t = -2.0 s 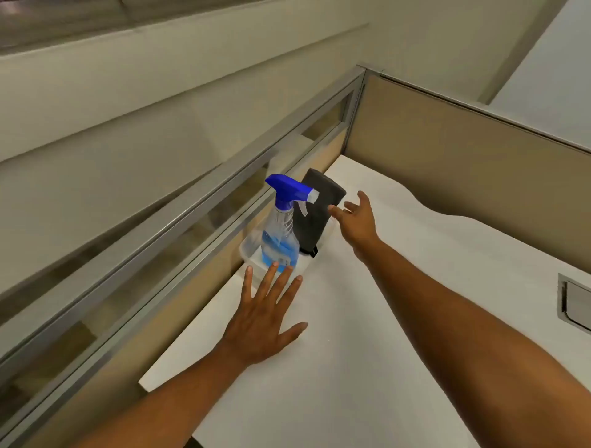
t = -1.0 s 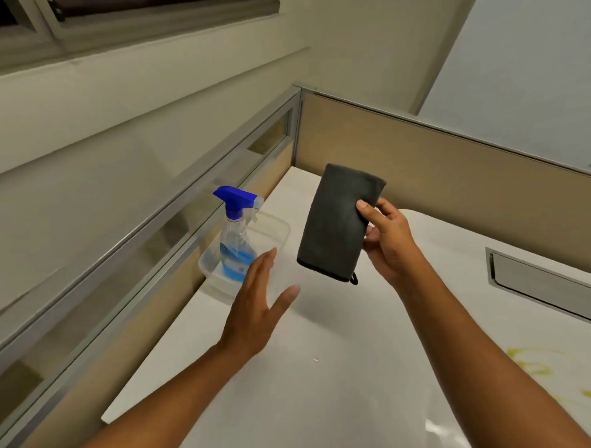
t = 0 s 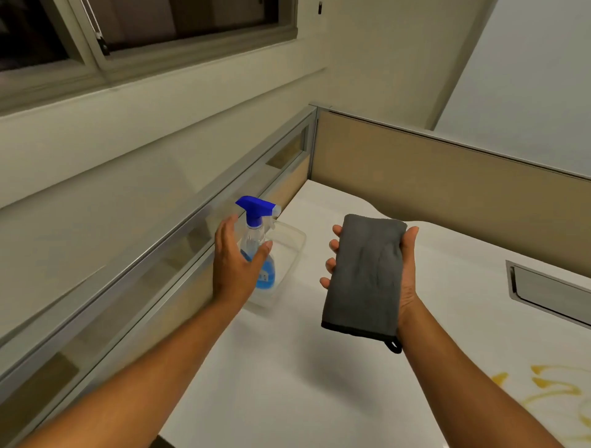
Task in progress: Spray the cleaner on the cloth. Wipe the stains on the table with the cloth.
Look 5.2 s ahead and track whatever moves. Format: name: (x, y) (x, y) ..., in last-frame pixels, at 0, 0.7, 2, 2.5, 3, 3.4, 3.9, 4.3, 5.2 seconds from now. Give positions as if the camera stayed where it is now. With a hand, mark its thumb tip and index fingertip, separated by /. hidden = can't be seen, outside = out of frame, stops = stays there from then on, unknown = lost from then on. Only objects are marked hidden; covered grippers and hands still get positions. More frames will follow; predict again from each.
dark gray folded cloth: (366, 278) (369, 284) (400, 269) (399, 278) (397, 285) (398, 306) (430, 344) (527, 435) outside
spray bottle of blue cleaner: (257, 243) (269, 249) (317, 337) (318, 356) (286, 278) (252, 233) (250, 244) (262, 249) hidden
left hand: (269, 241)/(237, 217) (288, 219)/(284, 218) (388, 281)/(372, 276) (389, 301)/(374, 300) (316, 217)/(309, 227) (273, 194)/(266, 194) (271, 210)/(254, 197) (346, 327)/(331, 296) (425, 374)/(425, 345)
right hand: (405, 226)/(333, 232) (411, 231)/(330, 237) (450, 224)/(372, 211) unknown

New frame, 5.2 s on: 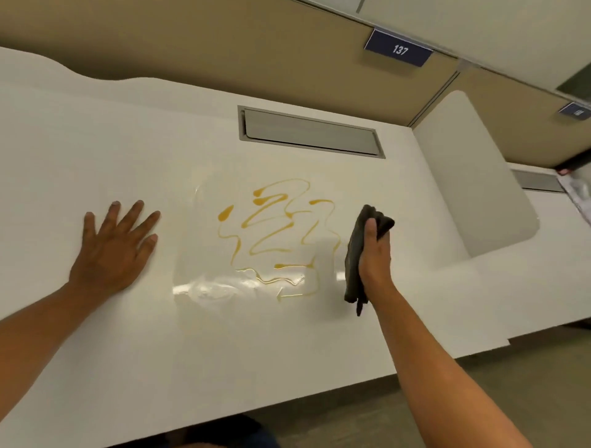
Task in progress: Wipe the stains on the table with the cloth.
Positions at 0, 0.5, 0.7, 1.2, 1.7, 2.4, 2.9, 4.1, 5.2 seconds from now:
dark gray folded cloth: (359, 254) (331, 252) (315, 255) (308, 249) (276, 289) (301, 256) (301, 289) (242, 293) (265, 256)
left hand: (150, 238)/(152, 211) (169, 245)/(169, 215) (169, 246)/(168, 217) (169, 245)/(167, 215) (170, 244)/(169, 213) (172, 244)/(170, 214) (171, 244)/(169, 215) stops
right hand: (370, 219)/(365, 223) (314, 244)/(323, 223) (296, 249)/(303, 226) (292, 247)/(295, 222) (263, 301)/(252, 275) (283, 252)/(289, 228) (286, 287)/(292, 260) (225, 293)/(232, 264) (250, 250)/(261, 227)

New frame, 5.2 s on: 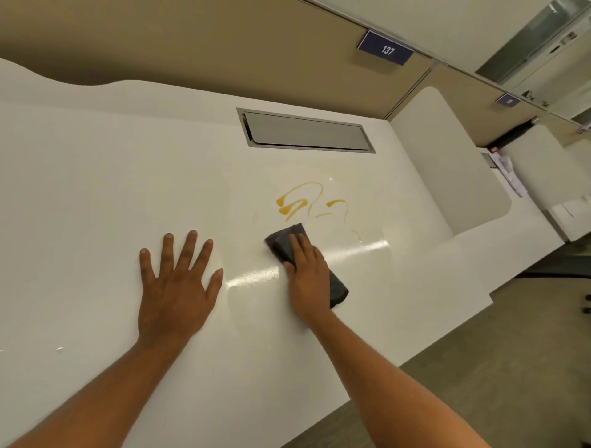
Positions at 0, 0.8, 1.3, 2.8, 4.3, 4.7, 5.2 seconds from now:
dark gray folded cloth: (307, 266) (336, 281) (321, 257) (333, 293) (338, 257) (293, 231) (303, 208)
right hand: (291, 262)/(296, 238) (319, 283)/(318, 257) (306, 261)/(301, 235) (325, 303)/(311, 281) (328, 264)/(316, 243) (279, 236)/(269, 211) (288, 206)/(286, 184)

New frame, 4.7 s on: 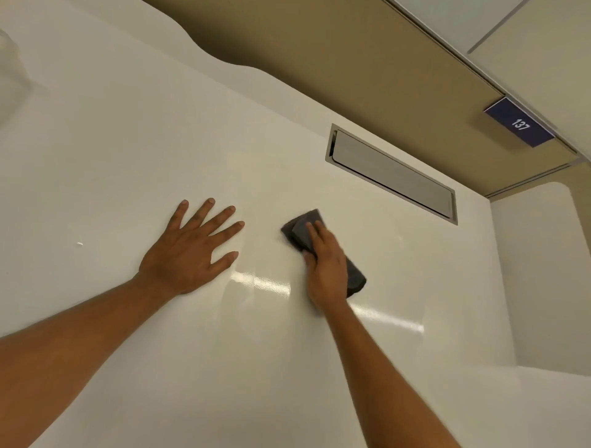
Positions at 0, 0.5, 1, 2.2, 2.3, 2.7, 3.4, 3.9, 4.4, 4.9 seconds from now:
dark gray folded cloth: (323, 254) (346, 238) (292, 324) (325, 214) (309, 218) (285, 330) (365, 336) (283, 340) (381, 320) (340, 389)
right hand: (307, 252)/(310, 224) (331, 229)/(341, 207) (276, 320)/(279, 286) (310, 211)/(317, 187) (292, 220)/(293, 194) (273, 338)/(256, 311) (351, 334)/(354, 302) (271, 342)/(267, 307) (369, 305)/(381, 285) (327, 393)/(332, 352)

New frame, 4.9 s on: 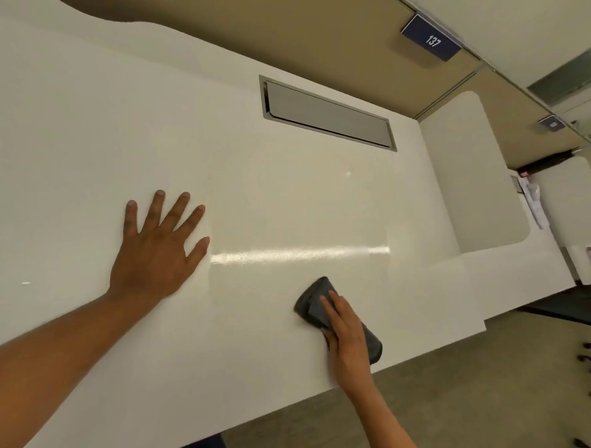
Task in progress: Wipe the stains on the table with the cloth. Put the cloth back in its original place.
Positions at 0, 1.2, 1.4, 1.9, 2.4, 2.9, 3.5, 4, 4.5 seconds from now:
dark gray folded cloth: (338, 322) (330, 208) (282, 196) (320, 266) (286, 307) (303, 272) (303, 268) (301, 267) (198, 220)
left hand: (203, 239)/(195, 205) (203, 237)/(196, 204) (202, 237)/(195, 203) (202, 237)/(196, 203) (202, 239)/(195, 207) (204, 240)/(196, 211) (204, 244)/(211, 230) (191, 257)/(203, 245) (156, 256)/(171, 232)
right hand: (328, 329)/(323, 296) (322, 199)/(330, 179) (273, 194)/(276, 169) (312, 264)/(315, 236) (273, 298)/(271, 269) (296, 267)/(287, 234) (266, 267)/(271, 255) (278, 243)/(280, 241) (217, 172)/(196, 165)

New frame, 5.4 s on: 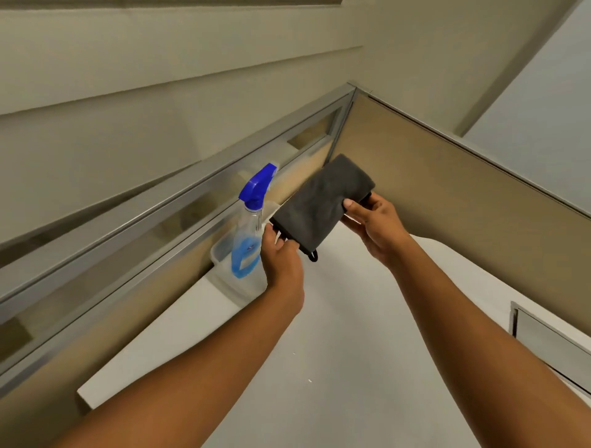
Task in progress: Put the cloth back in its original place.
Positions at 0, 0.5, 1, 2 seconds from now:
dark gray folded cloth: (322, 203) (296, 202) (292, 210) (362, 250)
right hand: (347, 202)/(344, 189) (312, 210)/(315, 195) (306, 219)/(311, 209) outside

